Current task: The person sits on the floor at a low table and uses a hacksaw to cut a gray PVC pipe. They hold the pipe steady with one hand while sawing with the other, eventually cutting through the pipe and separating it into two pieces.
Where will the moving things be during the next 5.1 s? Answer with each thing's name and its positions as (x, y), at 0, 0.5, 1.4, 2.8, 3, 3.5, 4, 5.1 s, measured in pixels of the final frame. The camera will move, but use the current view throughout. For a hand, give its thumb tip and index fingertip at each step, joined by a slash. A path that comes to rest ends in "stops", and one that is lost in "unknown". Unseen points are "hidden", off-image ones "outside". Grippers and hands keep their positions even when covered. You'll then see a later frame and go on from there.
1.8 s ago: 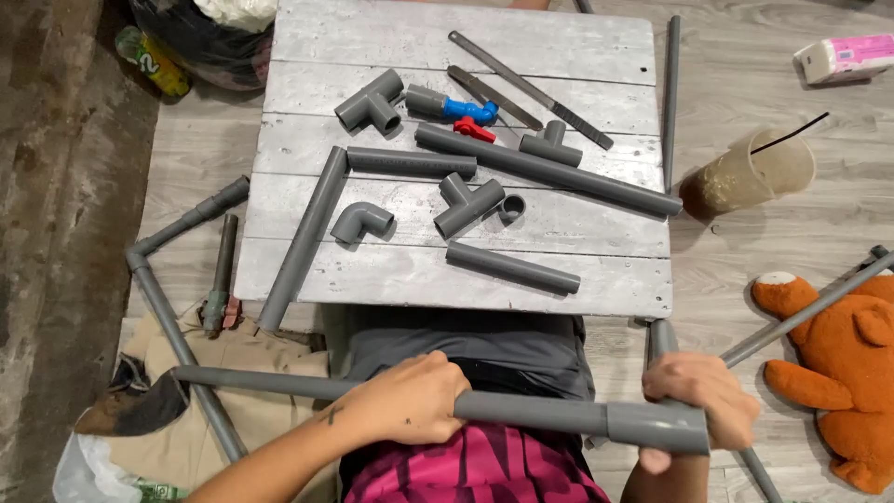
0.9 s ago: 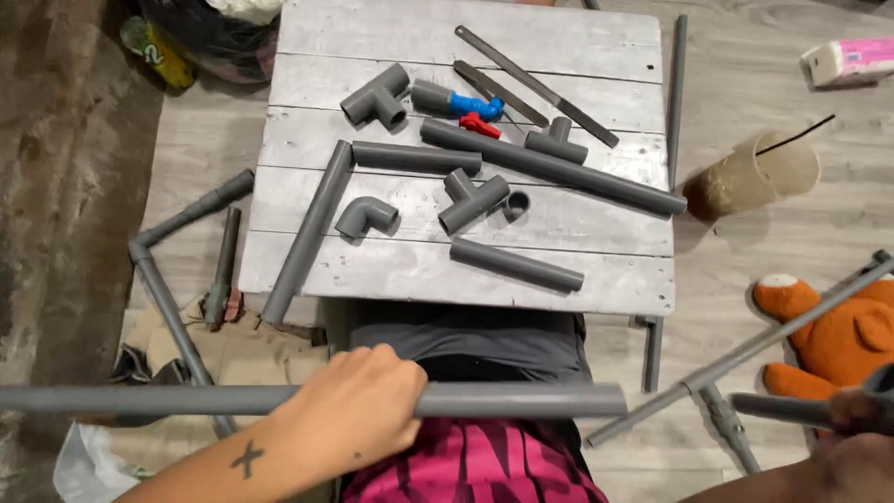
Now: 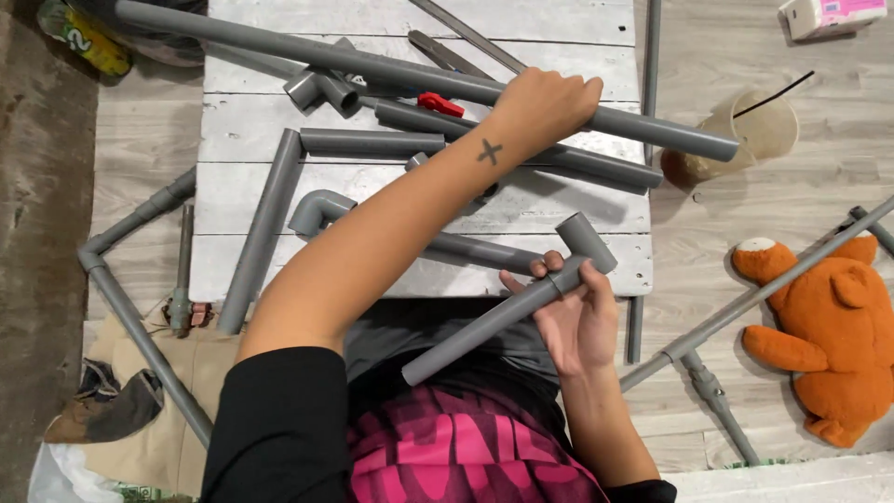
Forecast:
long gray PVC pipe: (426, 80) (399, 91) (371, 78) stops
gray PVC tee fitting: (581, 250) (571, 242) (487, 287) (352, 298) (350, 293) (279, 298) (347, 190) (354, 174)
short gray PVC pipe: (482, 330) (512, 274) (390, 397) (428, 276) (416, 269) (576, 185) (476, 253) (461, 196)
short gray PVC pipe: (482, 253) (482, 253) (482, 253) (482, 253) (482, 253) (482, 253) (482, 253) (463, 257)
left hand: (586, 104)/(571, 99) (570, 140)/(568, 97) (480, 328)/(491, 245) (395, 310)/(394, 275) (371, 280)/(389, 266) (323, 312)/(290, 258) (345, 214)/(356, 165) (444, 264)/(447, 229)
right hand: (589, 265)/(576, 266) (575, 261)/(563, 258) (486, 324)/(433, 300) (535, 236)/(554, 249) (538, 201)/(563, 234) (645, 200)/(655, 196) (535, 271)/(523, 235) (490, 272)/(477, 245)

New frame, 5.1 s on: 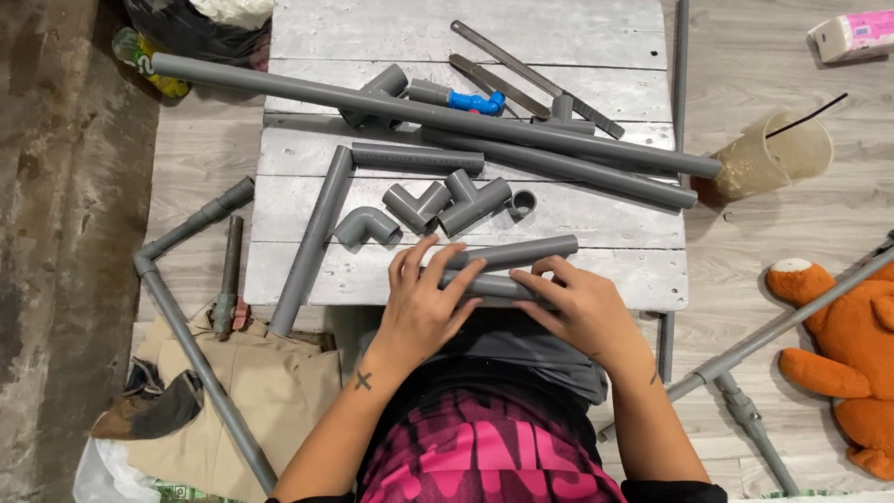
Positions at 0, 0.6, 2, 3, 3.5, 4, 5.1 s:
long gray PVC pipe: (436, 116) (436, 116) (436, 116) (436, 79) (431, 83) (422, 104) (422, 104)
short gray PVC pipe: (513, 254) (513, 254) (513, 254) (513, 254) (513, 254) (513, 254) (564, 149)
short gray PVC pipe: (500, 286) (529, 266) (410, 265) (432, 212) (421, 197) (382, 242) (326, 217)
hacksaw blade: (538, 80) (527, 75) (603, 59) (492, 141) (485, 124) (467, 241) (512, 205)
gray PVC elbow fitting: (366, 224) (366, 224) (366, 224) (377, 168) (381, 151) (373, 160) (373, 160)
medium gray PVC pipe: (311, 240) (311, 240) (311, 240) (309, 146) (298, 144) (282, 145) (282, 145)
medium-long gray PVC pipe: (559, 168) (559, 168) (559, 168) (535, 107) (527, 103) (535, 112) (535, 112)
gray PVC tee fitting: (563, 119) (563, 119) (563, 119) (540, 51) hidden hidden hidden
left hand: (480, 292)/(484, 259) (467, 273)/(483, 246) (347, 280)/(345, 259) (360, 194)/(383, 175) (350, 174)/(374, 159) (315, 222)/(324, 213) (259, 210)/(273, 189)
right hand: (524, 300)/(512, 274) (587, 118)/(579, 98) (687, 105)/(682, 78) (540, 134)/(573, 101) (531, 115)/(564, 86) (520, 216)/(508, 178) (580, 141)/(570, 137)

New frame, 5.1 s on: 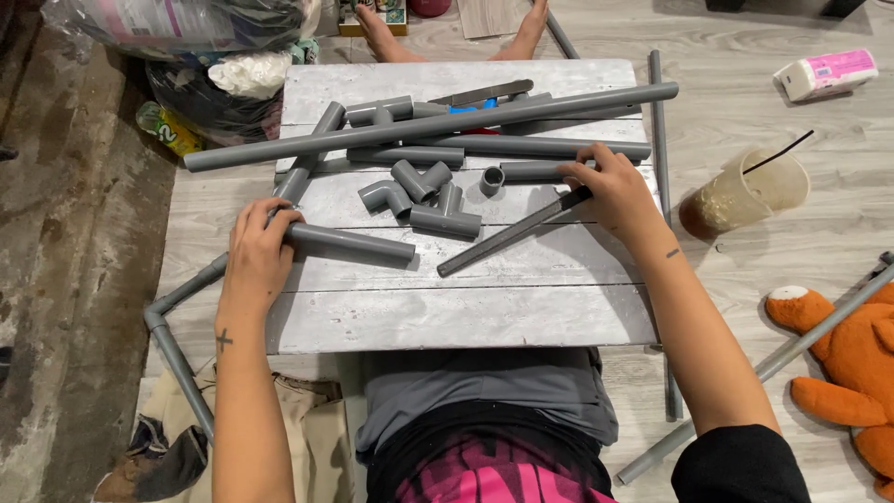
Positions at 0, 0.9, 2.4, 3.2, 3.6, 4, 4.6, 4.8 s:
short gray PVC pipe: (349, 245) (490, 277) (542, 258) (534, 247) (511, 236) stops
hacksaw blade: (514, 232) (543, 280) (525, 294) (519, 279) (514, 269) stops
left hand: (287, 244)/(301, 224) (455, 296)/(443, 276) (498, 294)/(493, 271) (488, 273)/(484, 253) (473, 269)/(463, 245) (453, 253)/(454, 259) (435, 245)/(442, 210) (435, 243)/(429, 217)
right hand: (570, 177)/(561, 173) (592, 349)/(581, 358) (566, 385)/(559, 356) (562, 361)/(547, 346) (556, 349)/(545, 327) stops

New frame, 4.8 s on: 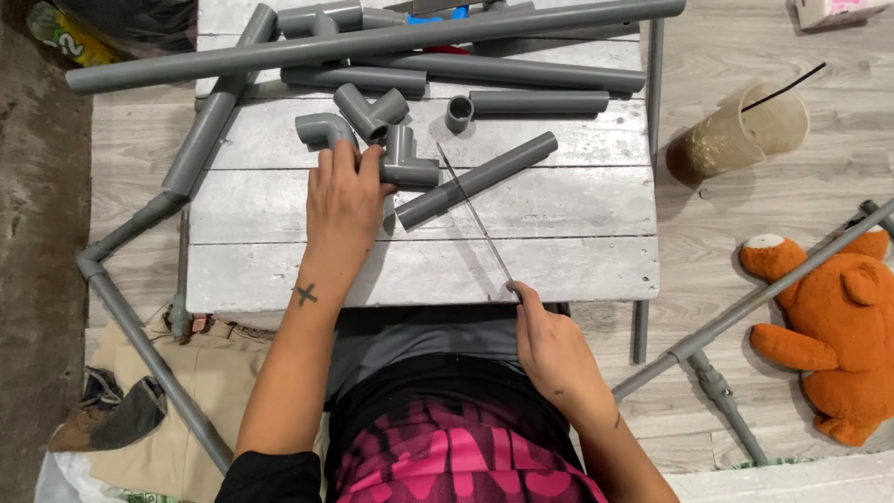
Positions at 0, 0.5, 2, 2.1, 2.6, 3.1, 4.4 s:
gray PVC tee fitting: (398, 165) (269, 134) (268, 171) stops
left hand: (387, 184)/(377, 153) (273, 156)/(243, 140) (418, 216)/(409, 188) (419, 215)/(409, 189) (419, 215)/(409, 188) (424, 212)/(413, 191) (426, 216)/(414, 192)

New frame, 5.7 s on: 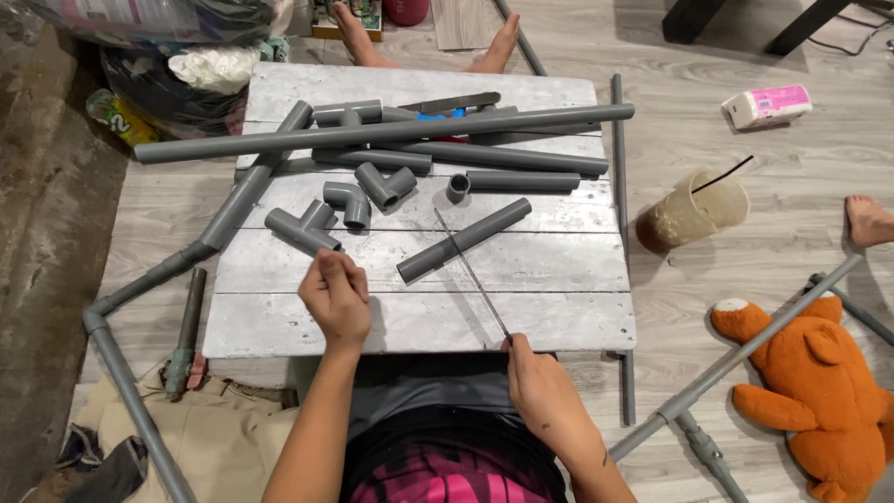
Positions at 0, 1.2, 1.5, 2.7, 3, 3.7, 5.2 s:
left hand: (325, 256)/(354, 277) (432, 267)/(425, 244) (432, 267)/(426, 242) (341, 244)/(365, 256) (446, 263)/(436, 233) (441, 270)/(437, 242) (434, 264)/(438, 239)
right hand: (512, 359)/(509, 352) (511, 357)/(508, 351) (511, 356)/(510, 348) (503, 380)/(498, 362) (504, 379)/(501, 365) (512, 375)/(511, 366) (504, 353)/(506, 353)

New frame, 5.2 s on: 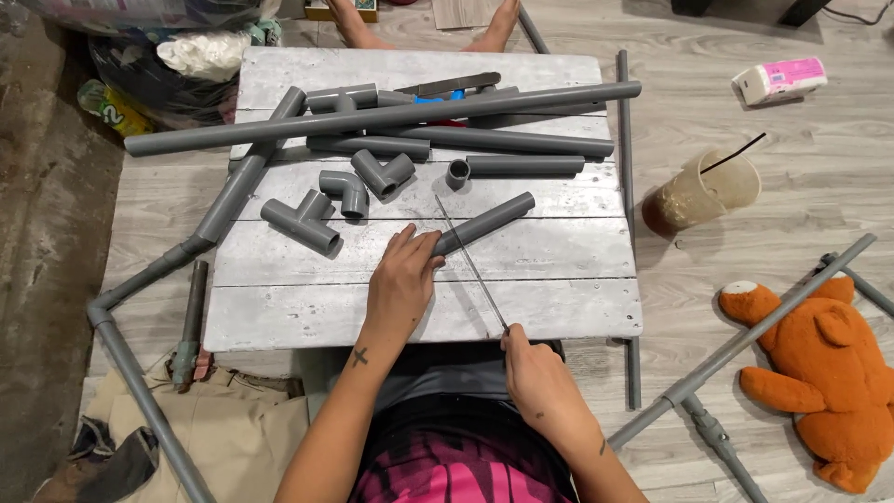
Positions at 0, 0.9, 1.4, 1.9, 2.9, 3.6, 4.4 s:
right hand: (508, 350)/(510, 350) (508, 350)/(511, 349) (504, 345)/(506, 340) (502, 347)/(501, 349) (499, 332)/(499, 338) (500, 334)/(501, 341) (510, 343)/(509, 317)

